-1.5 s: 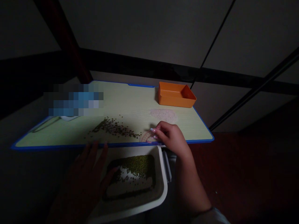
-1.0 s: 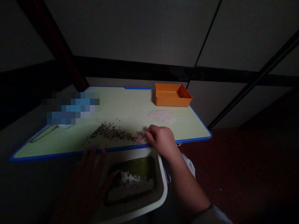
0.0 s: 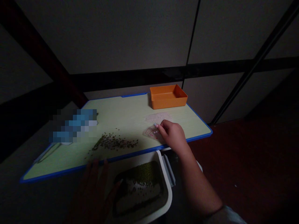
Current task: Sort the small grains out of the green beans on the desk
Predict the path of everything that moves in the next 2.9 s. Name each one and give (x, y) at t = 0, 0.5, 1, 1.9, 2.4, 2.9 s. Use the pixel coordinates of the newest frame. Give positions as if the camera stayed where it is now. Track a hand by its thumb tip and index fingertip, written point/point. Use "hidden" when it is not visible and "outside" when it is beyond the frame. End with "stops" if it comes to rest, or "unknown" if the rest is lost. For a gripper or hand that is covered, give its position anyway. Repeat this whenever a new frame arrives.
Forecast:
clear pink plastic protractor: (151, 133) (146, 141) (141, 147) (140, 146) (147, 132) (144, 139)
right hand: (157, 126)/(160, 132) (143, 141)/(150, 145) (143, 155)/(141, 157) (142, 151)/(140, 150) (148, 135)/(147, 136) (145, 140)/(144, 142)

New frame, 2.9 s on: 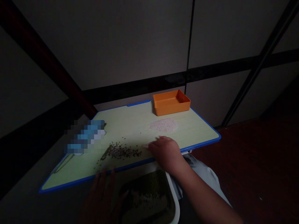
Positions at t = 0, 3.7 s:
clear pink plastic protractor: (149, 147) (166, 128)
right hand: (150, 148)/(150, 151) (171, 126)/(170, 127)

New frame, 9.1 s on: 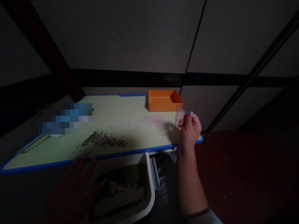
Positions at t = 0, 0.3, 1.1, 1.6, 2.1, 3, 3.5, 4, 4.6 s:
clear pink plastic protractor: (181, 117) (164, 121) (124, 145) (125, 144) (124, 144) (131, 131) (129, 119) (127, 132) (135, 134)
left hand: (97, 182)/(92, 162) (102, 181)/(96, 160) (106, 181)/(95, 161) (103, 183)/(91, 163) (105, 182)/(94, 162) (104, 181)/(92, 162) (104, 184)/(92, 163) (105, 182)/(95, 161) (105, 180)/(96, 160)
right hand: (189, 111)/(185, 120) (169, 116)/(170, 123) (128, 141)/(132, 145) (128, 139)/(133, 140) (125, 139)/(130, 140) (135, 125)/(137, 130) (128, 116)/(134, 115) (127, 127)/(132, 125) (136, 128)/(142, 132)

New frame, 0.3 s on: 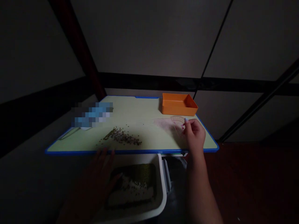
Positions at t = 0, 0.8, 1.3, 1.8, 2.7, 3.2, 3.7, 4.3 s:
clear pink plastic protractor: (179, 124) (139, 143) (139, 142) (139, 142) (146, 131) (143, 119) (141, 131) (149, 134)
right hand: (184, 119)/(185, 127) (143, 140)/(146, 144) (142, 138)/(147, 139) (140, 137)/(143, 139) (150, 125)/(151, 130) (144, 117)/(148, 116) (142, 126)/(146, 125) (151, 129)/(155, 132)

